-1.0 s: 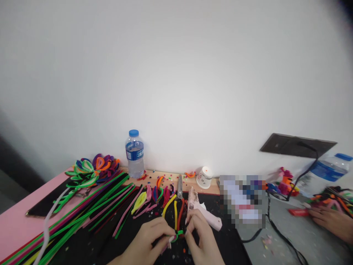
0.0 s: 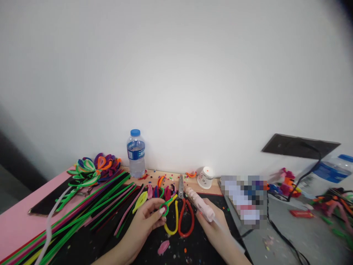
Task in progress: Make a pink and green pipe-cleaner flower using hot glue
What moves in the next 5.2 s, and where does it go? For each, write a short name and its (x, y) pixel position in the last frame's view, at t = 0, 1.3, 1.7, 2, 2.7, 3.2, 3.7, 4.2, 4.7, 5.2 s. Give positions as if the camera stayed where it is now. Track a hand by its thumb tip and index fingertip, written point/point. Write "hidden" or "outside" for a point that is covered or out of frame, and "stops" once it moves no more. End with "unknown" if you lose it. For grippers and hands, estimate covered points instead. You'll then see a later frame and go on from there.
green and pink pipe-cleaner coil: (164, 209) (166, 211) (165, 210) (165, 209) (164, 208) (164, 208) (165, 210) (172, 218) (174, 226) (174, 225)
pale pink hot glue gun: (203, 208) (197, 216) (197, 216) (196, 216) (196, 218) (199, 213) (196, 203) stops
left hand: (166, 208)/(165, 203) (168, 211)/(166, 207) (166, 210)/(164, 205) (165, 209)/(163, 203) (165, 208)/(163, 202) (165, 208)/(163, 202) (166, 209)/(164, 204) (171, 219)/(171, 214) (176, 229)/(176, 223) (175, 228)/(175, 222)
right hand: (200, 211)/(196, 209) (188, 222)/(182, 209) (187, 222)/(181, 210) (188, 223)/(181, 209) (186, 225)/(179, 212) (191, 219)/(184, 209) (202, 211)/(197, 198) (191, 225)/(184, 224) (183, 228)/(177, 231) (183, 229)/(179, 236)

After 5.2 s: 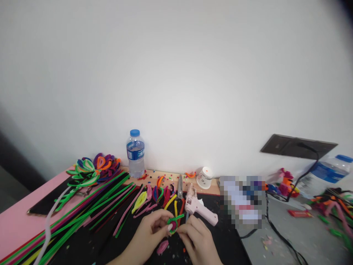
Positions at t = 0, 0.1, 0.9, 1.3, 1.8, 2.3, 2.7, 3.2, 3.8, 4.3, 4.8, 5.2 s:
green and pink pipe-cleaner coil: (173, 225) (173, 225) (172, 222) (171, 220) (167, 212) (167, 213) (167, 214) (167, 214) (167, 214) (171, 222) stops
left hand: (174, 228)/(174, 221) (174, 228)/(174, 221) (171, 224)/(172, 219) (171, 222)/(171, 216) (166, 213)/(166, 208) (166, 213)/(167, 209) (168, 214)/(167, 209) (167, 213)/(166, 209) (167, 213)/(166, 209) (171, 222)/(171, 217) stops
right hand: (182, 229)/(178, 235) (182, 230)/(177, 236) (181, 232)/(177, 240) (181, 235)/(176, 243) (186, 229)/(179, 230) (191, 215)/(189, 223) (186, 217)/(192, 225) (201, 207)/(201, 208) (216, 200)/(214, 189) (197, 220)/(188, 208) (192, 226)/(180, 215) (191, 229)/(179, 217)

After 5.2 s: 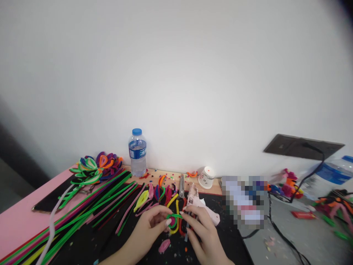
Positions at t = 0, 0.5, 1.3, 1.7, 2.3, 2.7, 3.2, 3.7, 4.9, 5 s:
left hand: (173, 221)/(173, 216) (172, 219)/(172, 215) (172, 217)/(172, 214) (172, 218)/(172, 214) (173, 219)/(171, 213) (174, 222)/(170, 215) (173, 223)/(173, 206) (176, 229)/(175, 220) (175, 230)/(171, 217) (175, 230)/(172, 217)
right hand: (193, 228)/(181, 216) (190, 229)/(179, 215) (188, 235)/(175, 220) (188, 236)/(174, 219) (187, 238)/(174, 221) (186, 239)/(175, 221) (185, 239)/(175, 222) (186, 241)/(174, 223) (187, 237)/(175, 221) (187, 237)/(175, 222)

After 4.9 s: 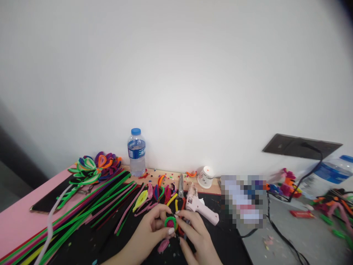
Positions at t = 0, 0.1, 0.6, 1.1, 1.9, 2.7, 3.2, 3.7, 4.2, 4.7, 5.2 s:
green and pink pipe-cleaner coil: (170, 224) (170, 224) (171, 227) (171, 229) (171, 229) (166, 217) (164, 211) stops
pale pink hot glue gun: (198, 204) (198, 204) (198, 204) (198, 204) (198, 204) (196, 204) (200, 207) (196, 213) stops
left hand: (174, 229)/(170, 216) (174, 230)/(171, 217) (176, 235)/(171, 226) (175, 240)/(172, 227) (174, 239)/(172, 226) (170, 223)/(166, 212) (168, 215)/(164, 207) stops
right hand: (186, 236)/(174, 221) (186, 237)/(174, 222) (186, 237)/(174, 225) (185, 235)/(175, 224) (187, 234)/(176, 222) (204, 214)/(200, 200) (193, 212)/(189, 203) (189, 220)/(184, 210) (189, 221)/(184, 207) (189, 220)/(184, 208) (191, 218)/(188, 207)

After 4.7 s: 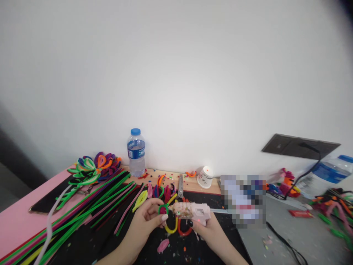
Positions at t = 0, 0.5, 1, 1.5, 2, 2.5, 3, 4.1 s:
green and pink pipe-cleaner coil: (164, 211) (163, 210) (163, 210) (164, 213) (169, 223) stops
pale pink hot glue gun: (195, 213) (195, 211) (196, 203) (198, 203) (202, 205) stops
left hand: (168, 214)/(163, 206) (166, 214)/(163, 205) (168, 214)/(163, 206) (168, 216)/(164, 208) (174, 231)/(170, 221) stops
right hand: (188, 220)/(184, 208) (190, 217)/(187, 207) (202, 209)/(196, 198) (205, 211)/(202, 194) (190, 239)/(178, 220) (190, 239)/(180, 222) (189, 241)/(179, 222) (188, 239)/(179, 225)

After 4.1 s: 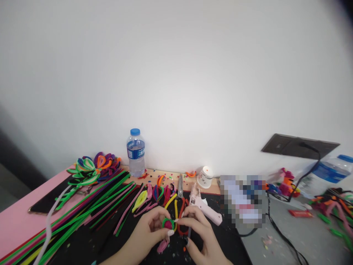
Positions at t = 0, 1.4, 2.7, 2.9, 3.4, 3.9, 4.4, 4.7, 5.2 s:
right hand: (188, 239)/(178, 225) (186, 240)/(177, 228) (187, 243)/(176, 230) stops

